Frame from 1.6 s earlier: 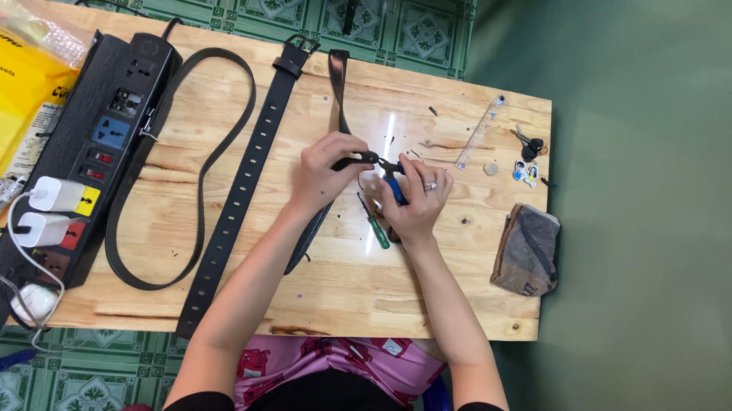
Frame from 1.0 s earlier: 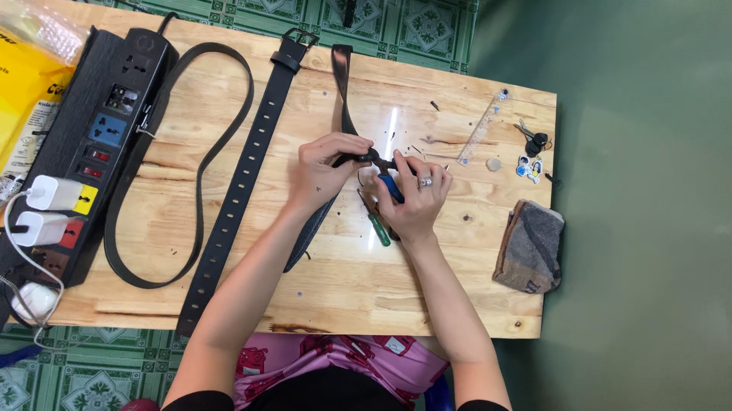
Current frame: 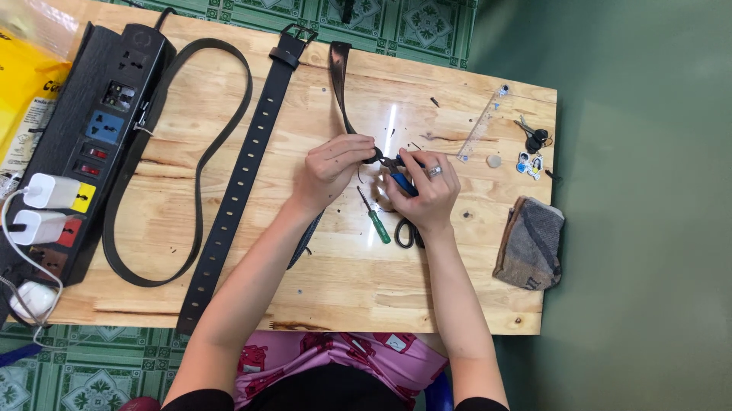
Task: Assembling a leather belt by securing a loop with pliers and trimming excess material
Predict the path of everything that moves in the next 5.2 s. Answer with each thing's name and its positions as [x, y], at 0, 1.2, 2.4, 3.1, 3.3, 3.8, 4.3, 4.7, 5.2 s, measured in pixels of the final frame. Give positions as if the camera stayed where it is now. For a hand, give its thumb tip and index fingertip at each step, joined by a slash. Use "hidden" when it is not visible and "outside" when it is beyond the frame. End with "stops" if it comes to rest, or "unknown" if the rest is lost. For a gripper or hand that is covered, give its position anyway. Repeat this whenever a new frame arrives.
blue-handled cutting pliers: [400, 175] [400, 176] [382, 177] [382, 179] [382, 179] [381, 180] [394, 175] [385, 178] [383, 176]
left hand: [370, 151]/[377, 155] [369, 151]/[379, 157] [358, 141]/[358, 151] [354, 142]/[357, 156] [354, 141]/[357, 156] [361, 150]/[359, 161] [355, 144]/[356, 156] stops
right hand: [386, 172]/[400, 151] [386, 172]/[398, 155] [370, 175]/[381, 154] [369, 177]/[379, 159] [369, 177]/[379, 159] [369, 179]/[377, 161] [384, 174]/[389, 161] [373, 176]/[383, 157] [369, 174]/[382, 154]

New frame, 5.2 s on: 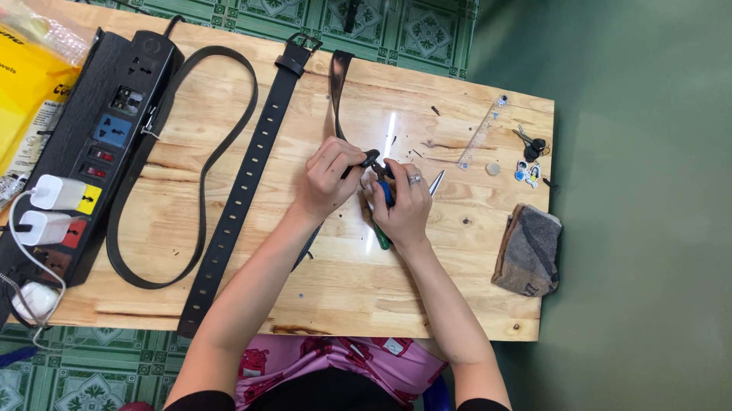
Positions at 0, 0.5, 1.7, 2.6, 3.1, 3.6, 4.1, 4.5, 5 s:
right hand: [372, 179]/[385, 160] [388, 177]/[395, 162] [376, 178]/[393, 155] stops

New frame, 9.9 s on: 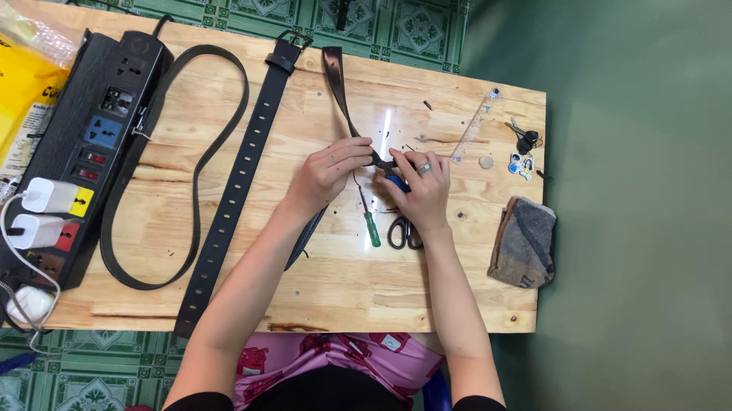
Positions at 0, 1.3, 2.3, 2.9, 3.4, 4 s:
left hand: [362, 155]/[374, 161] [364, 157]/[375, 162] [371, 160]/[374, 152] [377, 166]/[376, 171] [374, 166]/[372, 166] [360, 150]/[350, 128]
right hand: [377, 177]/[390, 150] [377, 179]/[390, 153] [386, 171]/[399, 152] [375, 180]/[387, 158] [385, 176]/[398, 155] [392, 165]/[409, 147]

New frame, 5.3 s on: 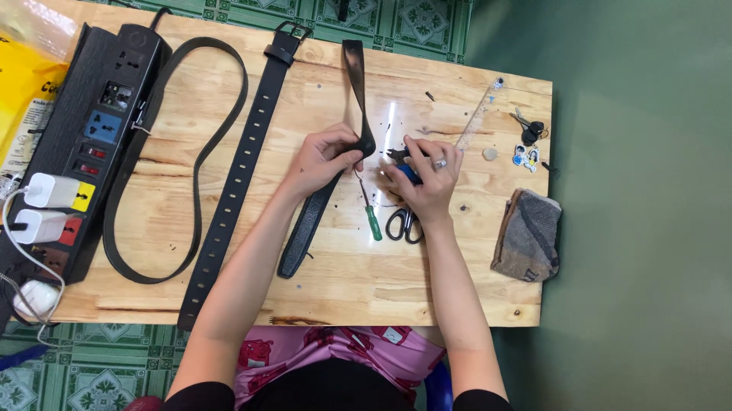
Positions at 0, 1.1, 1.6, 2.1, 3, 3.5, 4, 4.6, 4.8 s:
right hand: [387, 165]/[406, 139] [381, 165]/[396, 150] [383, 162]/[398, 148] [385, 163]/[399, 150] [383, 169]/[395, 155] [382, 165]/[398, 145] [381, 166]/[394, 153] stops

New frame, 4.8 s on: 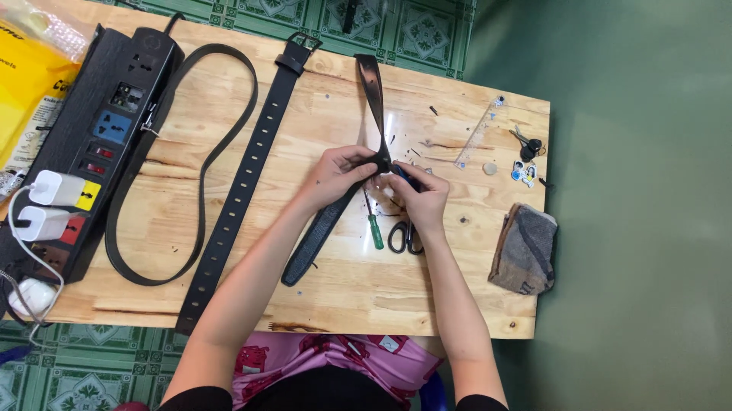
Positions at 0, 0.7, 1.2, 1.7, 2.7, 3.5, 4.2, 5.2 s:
black leather belt strap without buckle: [376, 161] [360, 155] [354, 150] [358, 152] [365, 152] [374, 161] stops
left hand: [376, 165]/[381, 157] [381, 178]/[369, 142] [372, 162]/[361, 143] [375, 164]/[371, 143] [367, 150]/[369, 148] [379, 164]/[379, 165] stops
right hand: [387, 177]/[395, 164] [386, 175]/[405, 159] stops

